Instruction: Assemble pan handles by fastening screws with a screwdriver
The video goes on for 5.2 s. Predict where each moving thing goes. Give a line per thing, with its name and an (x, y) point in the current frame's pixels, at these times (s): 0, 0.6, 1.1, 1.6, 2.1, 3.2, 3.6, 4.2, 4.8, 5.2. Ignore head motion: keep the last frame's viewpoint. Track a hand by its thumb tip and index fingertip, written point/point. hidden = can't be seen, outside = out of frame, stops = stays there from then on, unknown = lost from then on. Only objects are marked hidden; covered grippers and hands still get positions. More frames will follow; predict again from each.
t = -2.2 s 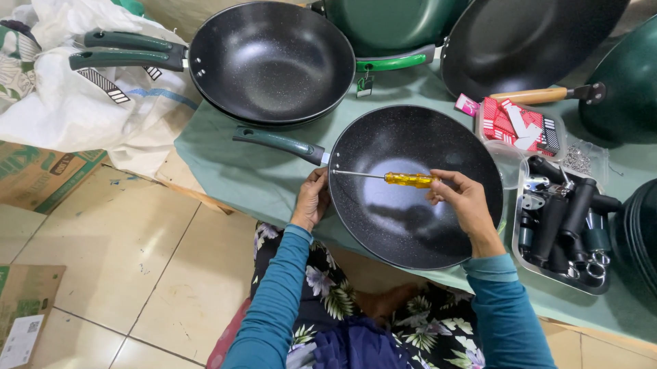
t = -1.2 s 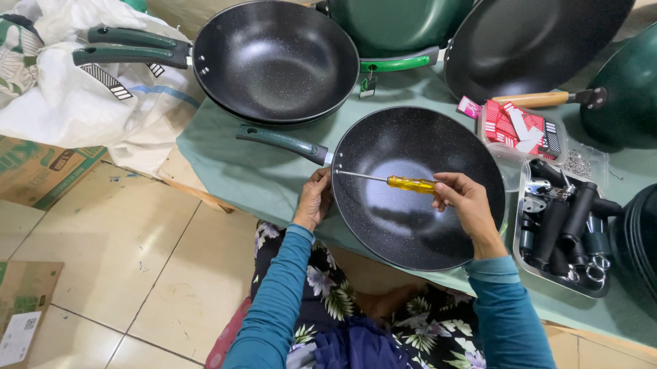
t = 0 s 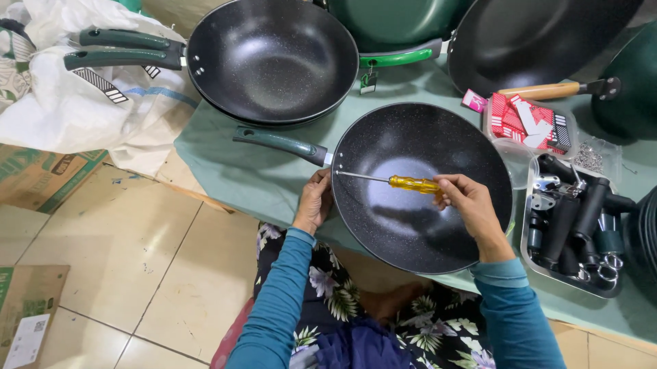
yellow-handled screwdriver: (399, 182) (399, 181) (406, 180) (407, 165) (403, 169) (401, 175) stops
right hand: (441, 182)/(436, 178) (442, 182)/(436, 175) (446, 181)/(443, 171) (452, 164)/(448, 155) (447, 168)/(443, 160) (442, 172)/(441, 170) (443, 176)/(440, 169) (445, 174)/(441, 171) (444, 172)/(440, 174) (439, 185)/(440, 169)

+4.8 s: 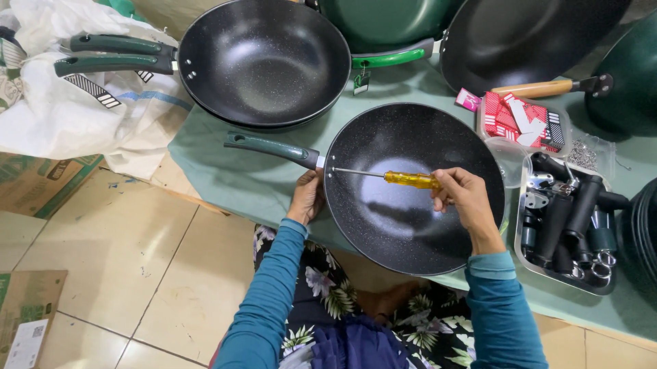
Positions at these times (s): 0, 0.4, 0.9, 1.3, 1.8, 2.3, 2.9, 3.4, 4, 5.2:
right hand: (437, 173)/(432, 174) (432, 186)/(433, 169) (432, 185)/(435, 168) (436, 175)/(432, 173) stops

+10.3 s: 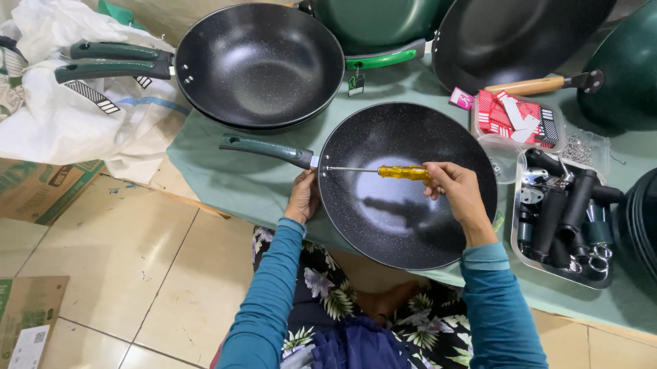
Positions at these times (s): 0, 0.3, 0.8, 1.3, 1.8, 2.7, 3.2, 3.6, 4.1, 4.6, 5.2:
yellow-handled screwdriver: (388, 172) (387, 171) (387, 172) (388, 171) (389, 172) (389, 169) (388, 172) (388, 172) (388, 169) (388, 175) (435, 200)
left hand: (322, 172)/(320, 171) (323, 171)/(321, 170) (323, 171)/(321, 170) (322, 172)/(321, 168) (323, 172)/(322, 169) (323, 172)/(322, 169) (324, 171)/(320, 171) (323, 169)/(319, 172) (325, 168)/(320, 170) (325, 168)/(320, 171) (352, 215)/(355, 209)
right hand: (430, 167)/(425, 165) (426, 173)/(427, 159) (427, 172)/(427, 162) (429, 168)/(425, 161) (428, 165)/(423, 164) (426, 172)/(428, 160) (427, 171)/(427, 162) (424, 175)/(424, 162) (425, 172)/(426, 160) (422, 177)/(419, 168) (475, 218)/(476, 206)

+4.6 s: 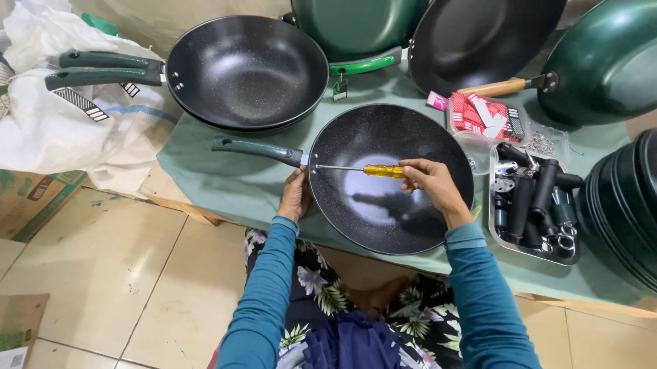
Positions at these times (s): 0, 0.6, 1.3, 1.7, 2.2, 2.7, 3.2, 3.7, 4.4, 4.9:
yellow-handled screwdriver: (373, 170) (418, 188) (512, 253) (483, 233) (485, 235) (487, 237) stops
black speckled wok with dark green handle: (391, 179) (391, 183) (391, 183) (391, 183) (395, 184) (397, 188) (410, 187) (395, 196) (393, 203) (385, 196)
left hand: (313, 167)/(308, 170) (342, 205)/(345, 199) (502, 267)/(501, 258) (483, 260)/(479, 252) (389, 267)/(388, 251) (395, 272)/(383, 248) (363, 247)/(352, 219) (322, 210)/(326, 179) (321, 196)/(320, 174) (322, 157)/(325, 145)
right hand: (404, 170)/(401, 163) (454, 202)/(453, 192) (513, 277)/(525, 274) (472, 254)/(477, 241) (474, 202)/(481, 193) (462, 214)/(459, 209) (451, 246)/(461, 231) (478, 198)/(479, 195) (472, 250)/(469, 234) (439, 263)/(454, 246)

